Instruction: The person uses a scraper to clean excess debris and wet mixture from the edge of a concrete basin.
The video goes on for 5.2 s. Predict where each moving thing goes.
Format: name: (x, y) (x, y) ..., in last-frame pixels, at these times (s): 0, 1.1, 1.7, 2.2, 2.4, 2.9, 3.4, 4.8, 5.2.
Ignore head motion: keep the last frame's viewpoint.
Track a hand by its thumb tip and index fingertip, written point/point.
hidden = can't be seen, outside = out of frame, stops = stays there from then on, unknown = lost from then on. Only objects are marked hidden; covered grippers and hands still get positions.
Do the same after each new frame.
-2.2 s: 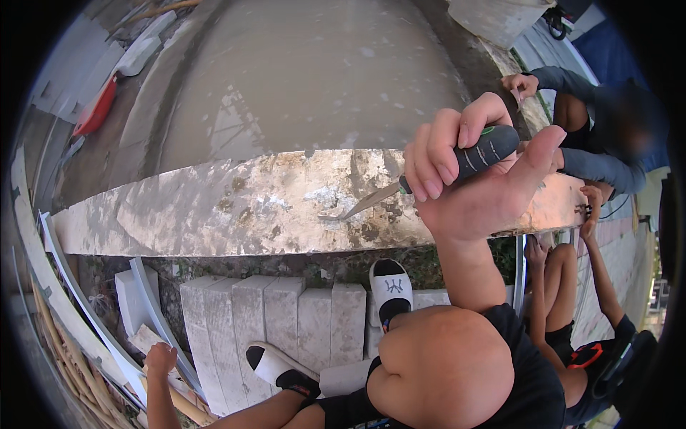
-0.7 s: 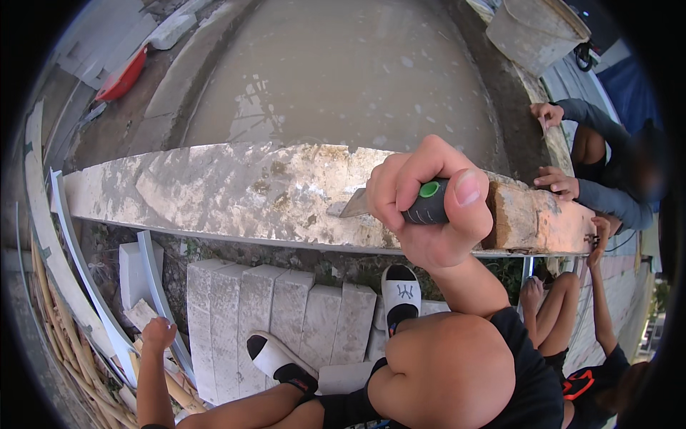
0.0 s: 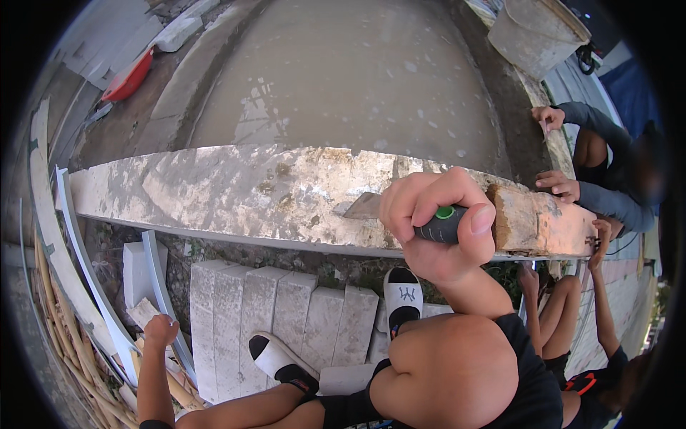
metal scraper with black and green handle: (402, 212) (411, 221) (486, 242) (425, 300) (433, 262) (374, 240) (367, 246) (375, 246) (372, 251)
left hand: (176, 325)/(170, 324) (175, 348)/(166, 356) (179, 363)/(175, 369) (176, 374)/(168, 373) (176, 378)/(169, 375) (174, 379)/(168, 375) (176, 378)/(167, 372) (184, 352)/(174, 349) (187, 341)/(175, 338)
right hand: (490, 211)/(422, 217) (503, 221)/(443, 225) (567, 259)/(506, 224) (362, 343)/(418, 309) (367, 300)/(423, 275) (379, 370)/(399, 331) (377, 362)/(397, 328) (365, 329)/(381, 314) (356, 272)/(358, 241)

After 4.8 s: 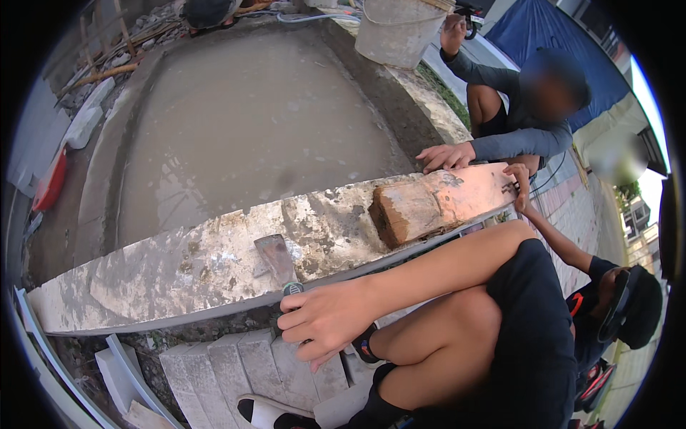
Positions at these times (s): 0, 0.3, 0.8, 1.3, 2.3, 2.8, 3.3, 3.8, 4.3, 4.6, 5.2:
metal scraper with black and green handle: (290, 285) (276, 294) (322, 144) (331, 152) (324, 146) (344, 155) (326, 141) (323, 156) (323, 161) stops
left hand: outside (186, 427)/(176, 428) outside outside stops
right hand: (314, 359)/(321, 341) (271, 315)/(260, 289) (307, 118)/(322, 117) (332, 143)/(336, 138) (330, 133)/(327, 132) (337, 141)/(343, 139) (331, 135)/(332, 130) (326, 153)/(335, 146) (325, 165)/(341, 158) stops

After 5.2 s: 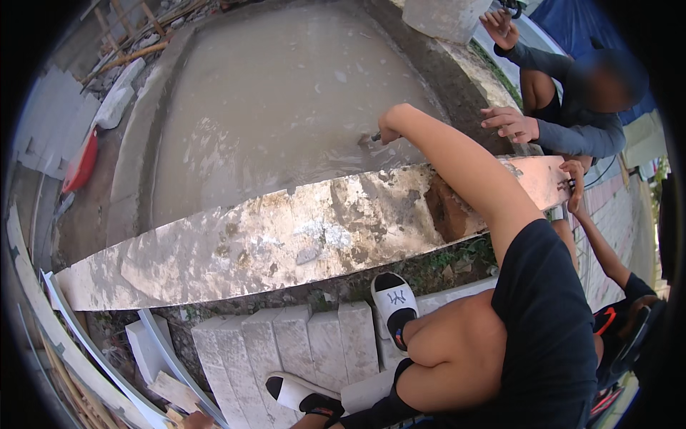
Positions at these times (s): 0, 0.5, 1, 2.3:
metal scraper with black and green handle: (376, 137) (373, 134) (371, 122) (375, 123)
right hand: (380, 143)/(394, 134) (378, 133)/(389, 130) (372, 125)/(385, 120) (371, 121)/(384, 113)

